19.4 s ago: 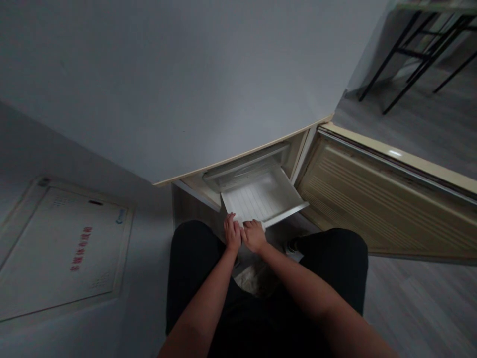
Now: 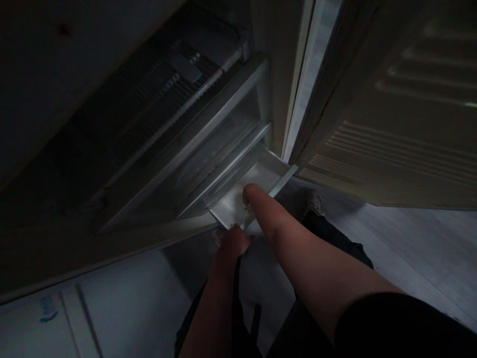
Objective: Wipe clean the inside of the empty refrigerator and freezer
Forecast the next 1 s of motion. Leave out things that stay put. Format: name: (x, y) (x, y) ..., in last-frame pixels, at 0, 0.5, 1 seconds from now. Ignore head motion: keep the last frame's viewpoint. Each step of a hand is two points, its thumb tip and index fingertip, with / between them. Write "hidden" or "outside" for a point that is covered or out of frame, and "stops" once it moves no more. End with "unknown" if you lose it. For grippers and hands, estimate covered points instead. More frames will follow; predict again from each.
left hand: (251, 237)/(240, 230) (257, 237)/(243, 224) (254, 243)/(248, 247)

